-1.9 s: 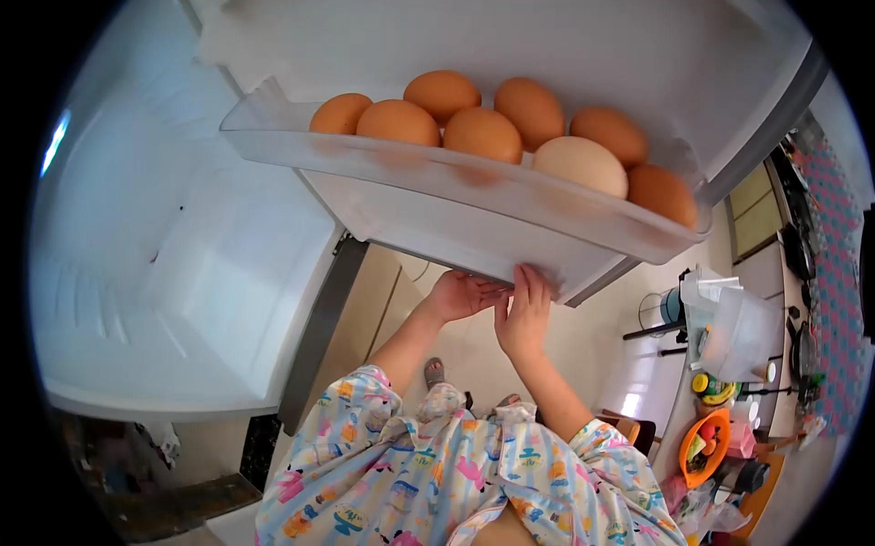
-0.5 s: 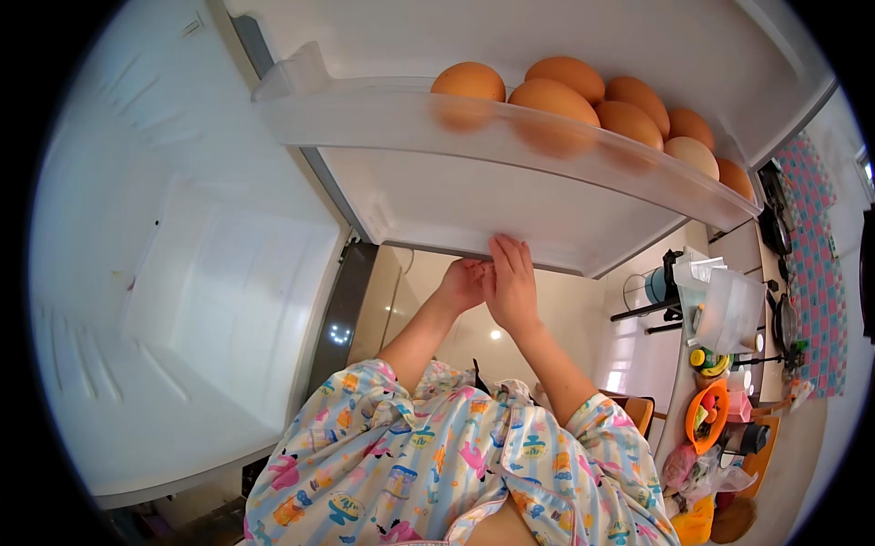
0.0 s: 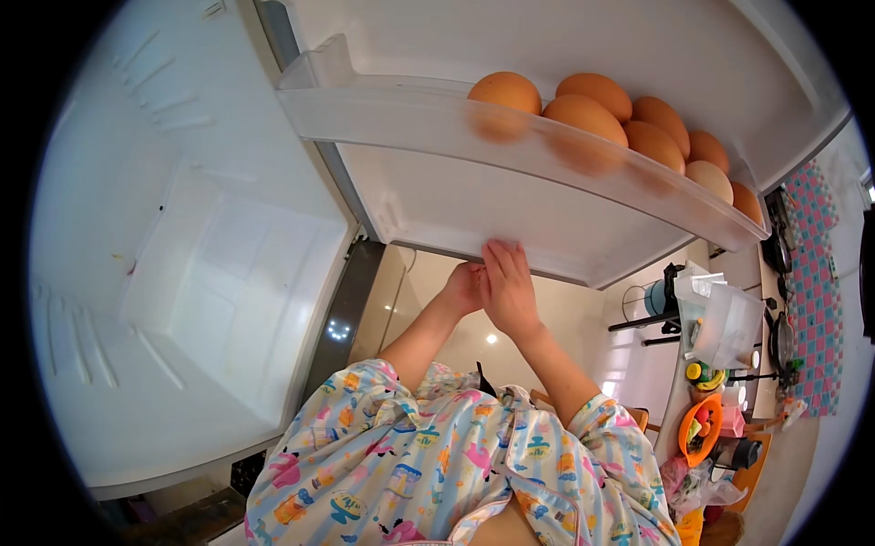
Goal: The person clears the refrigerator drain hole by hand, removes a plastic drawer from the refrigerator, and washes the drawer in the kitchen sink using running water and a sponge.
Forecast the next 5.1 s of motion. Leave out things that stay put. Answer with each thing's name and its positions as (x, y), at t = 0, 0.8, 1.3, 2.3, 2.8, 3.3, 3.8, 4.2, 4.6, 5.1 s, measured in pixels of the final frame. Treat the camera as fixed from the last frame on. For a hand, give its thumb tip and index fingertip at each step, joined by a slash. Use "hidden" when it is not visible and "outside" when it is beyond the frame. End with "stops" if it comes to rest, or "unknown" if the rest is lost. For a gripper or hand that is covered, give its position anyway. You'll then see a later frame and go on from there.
left hand: (486, 262)/(503, 256) (480, 264)/(493, 262) (473, 272)/(502, 271) (412, 257)/(421, 250) (412, 258)/(421, 254) (412, 261)/(416, 260) (412, 283)/(438, 273) (400, 313)/(418, 297) (412, 362)/(426, 352) (361, 445)/(371, 444)
right hand: (488, 274)/(489, 248) (483, 287)/(482, 264) (470, 292)/(471, 285) (408, 265)/(399, 246) (410, 284)/(405, 263) (407, 272)/(406, 245) (414, 306)/(409, 301) (424, 372)/(409, 360) (451, 417)/(444, 415) (414, 433)/(410, 429)

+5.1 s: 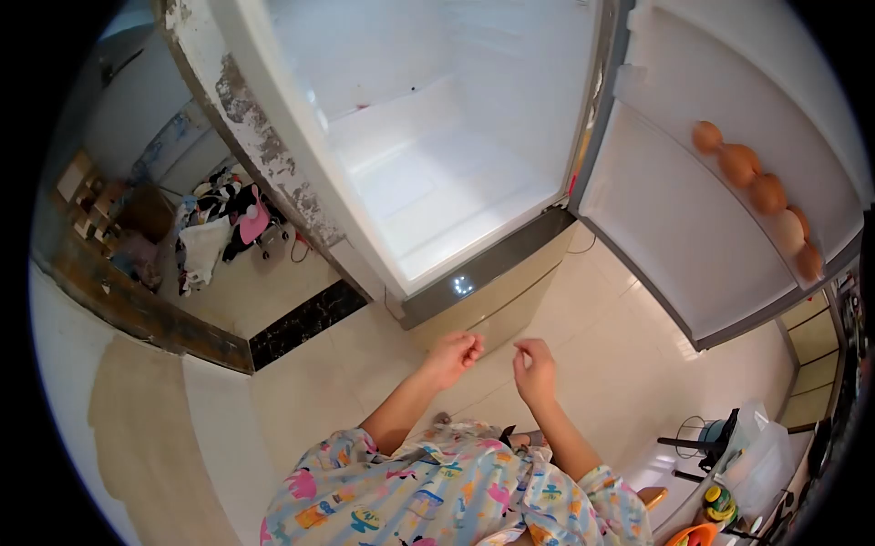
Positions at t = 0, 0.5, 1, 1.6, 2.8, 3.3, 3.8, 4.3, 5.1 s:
small pale food scrap: (362, 106) (362, 106) (362, 106) (361, 104) (368, 127) (426, 191) stops
left hand: (472, 336)/(480, 341) (353, 348)/(367, 354) (422, 258)/(434, 261) (414, 163)/(422, 158) (411, 168)/(419, 162) (411, 173)/(418, 165) (411, 170)/(418, 166) stops
right hand: (521, 354)/(521, 347) (404, 325)/(404, 313) (446, 223)/(448, 220) (367, 93)/(370, 89) (370, 114)/(371, 116) (424, 159)/(420, 158) (369, 89)/(371, 86) (368, 94)/(371, 95) (360, 86)/(363, 87)

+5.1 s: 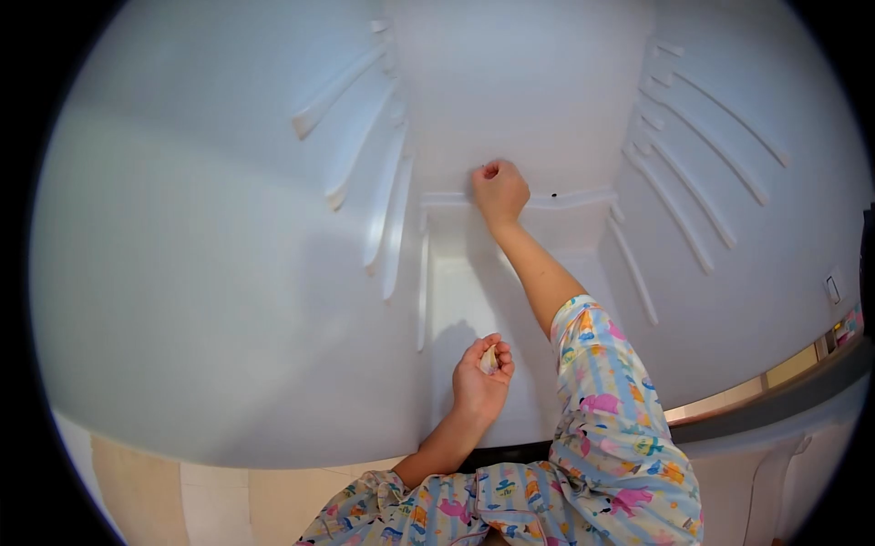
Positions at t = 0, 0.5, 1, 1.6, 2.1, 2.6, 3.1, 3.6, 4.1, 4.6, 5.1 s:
clear plastic drawer: hidden hidden hidden hidden hidden hidden (497, 438) (497, 438) (510, 434) (516, 473) (515, 473)
short beige refrigerator door: (513, 455) (513, 455) (513, 455) (513, 455) (513, 455) (497, 462) (512, 496) (598, 529) stops
small pale food scrap: (488, 359) (489, 359) (489, 358) (481, 415) (475, 456) (336, 462) (335, 468) (369, 488) (374, 495) (409, 496) (406, 491)
left hand: (481, 340)/(495, 338) (482, 340)/(494, 337) (480, 341)/(493, 338) (484, 347)/(499, 354) (490, 431)/(486, 448) (345, 443)/(343, 454) (345, 452)/(344, 460) (381, 472)/(381, 482) (383, 477)/(383, 487) (420, 480)/(422, 488) (416, 476)/(419, 485)
right hand: (485, 170)/(489, 173) (491, 174)/(493, 174) (490, 175)/(496, 179) (496, 387)/(500, 382) (510, 455)/(509, 455) (391, 461)/(402, 454) (406, 497)/(412, 507) (483, 490)/(484, 488) (510, 449)/(510, 449) (519, 519)/(513, 513) (497, 504)/(516, 503)

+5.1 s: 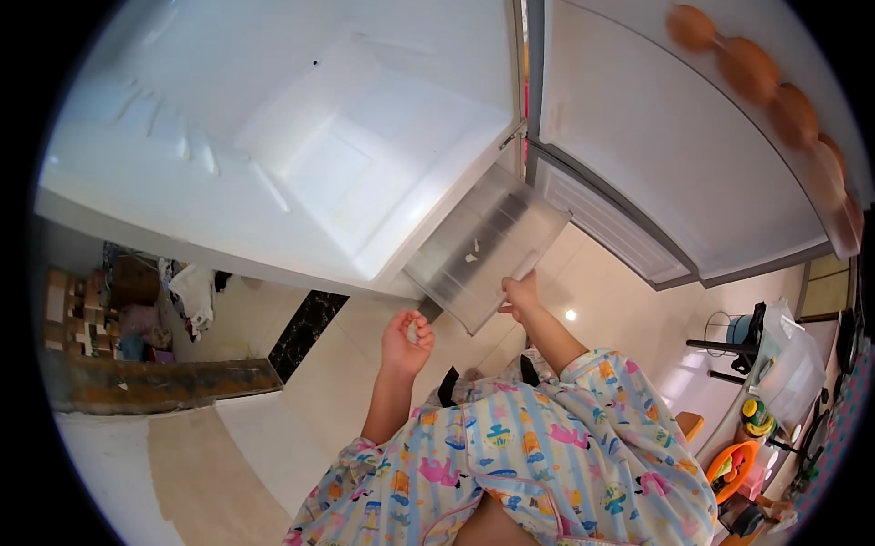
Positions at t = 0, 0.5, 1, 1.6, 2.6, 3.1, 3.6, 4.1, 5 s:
clear plastic drawer: (487, 247) (487, 262) (543, 346) (665, 432) (775, 395) (746, 406) (763, 351) (770, 306) (674, 330)
large refrigerator door with egg rack: (718, 102) (718, 102) (718, 102) (718, 102) (729, 73) (680, 154) (319, 61) stops
small pale food scrap: (412, 332) (387, 362) (411, 368) (530, 358) (638, 378) (686, 384) (640, 396) (652, 377) (587, 387)
left hand: (404, 310)/(412, 314) (381, 337)/(389, 345) (415, 342)/(420, 358) (545, 332)/(544, 349) (755, 247)/(772, 271) (685, 347)/(700, 375) (646, 366)/(655, 384) (658, 347)/(666, 364) (593, 356)/(600, 373)
right hand: (501, 281)/(518, 269) (498, 301)/(517, 294) (567, 422)/(583, 403) (649, 533)/(674, 509) (742, 469)/(749, 456) (710, 481)/(720, 464) (739, 415)/(734, 410) (761, 363)/(757, 362) (686, 414)/(687, 398)

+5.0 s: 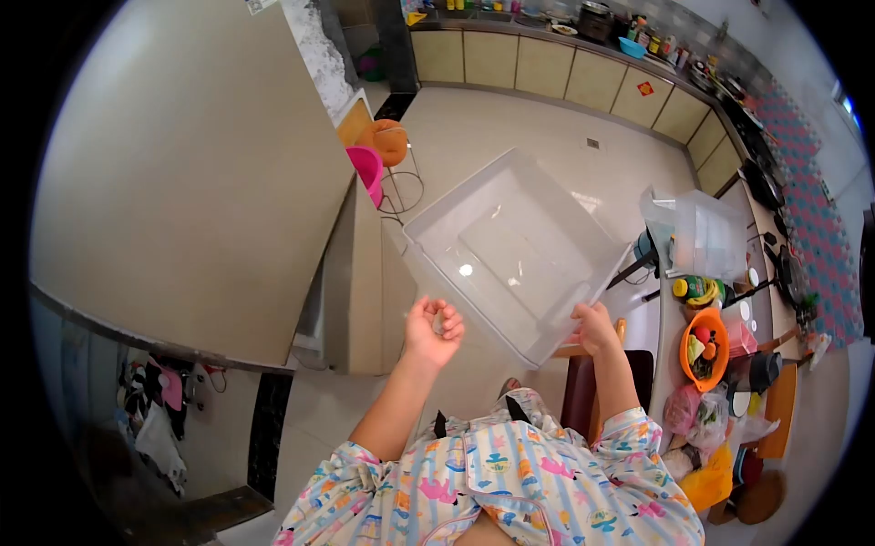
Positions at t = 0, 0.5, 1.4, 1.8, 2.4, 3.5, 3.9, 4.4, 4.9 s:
clear plastic drawer: (514, 254) (544, 216) (600, 96) (663, 99) (718, 123) (758, 180) (759, 186) stops
small pale food scrap: (437, 324) (466, 244) (519, 96) (598, 105) hidden hidden hidden hidden hidden
left hand: (428, 297)/(437, 305) (458, 227)/(470, 228) (522, 89)/(529, 91) (603, 103)/(606, 107) (665, 142)/(667, 149) (709, 204)/(708, 212) (712, 208)/(711, 217) (717, 210)/(715, 220) (726, 186)/(727, 195)
right hand: (574, 310)/(571, 301) (586, 271)/(590, 259) (615, 123)/(621, 128) (667, 121)/(671, 126) (714, 133)/(717, 142) (748, 178)/(753, 191) (747, 181)/(751, 195) stops

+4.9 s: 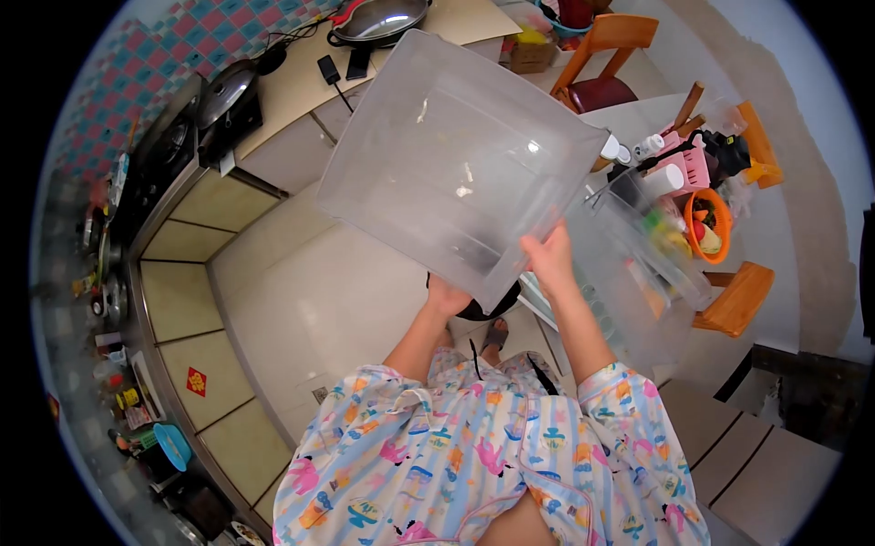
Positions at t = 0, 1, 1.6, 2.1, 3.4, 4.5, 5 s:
clear plastic drawer: (461, 167) (467, 196) (375, 347) (291, 510) outside outside outside
left hand: (449, 246)/(476, 239) (425, 290)/(436, 288) (400, 415)/(402, 416) (346, 533)/(347, 525) outside outside outside
right hand: (524, 236)/(540, 204) (542, 270)/(549, 231) (461, 384)/(465, 346) (342, 520)/(331, 497) outside outside outside

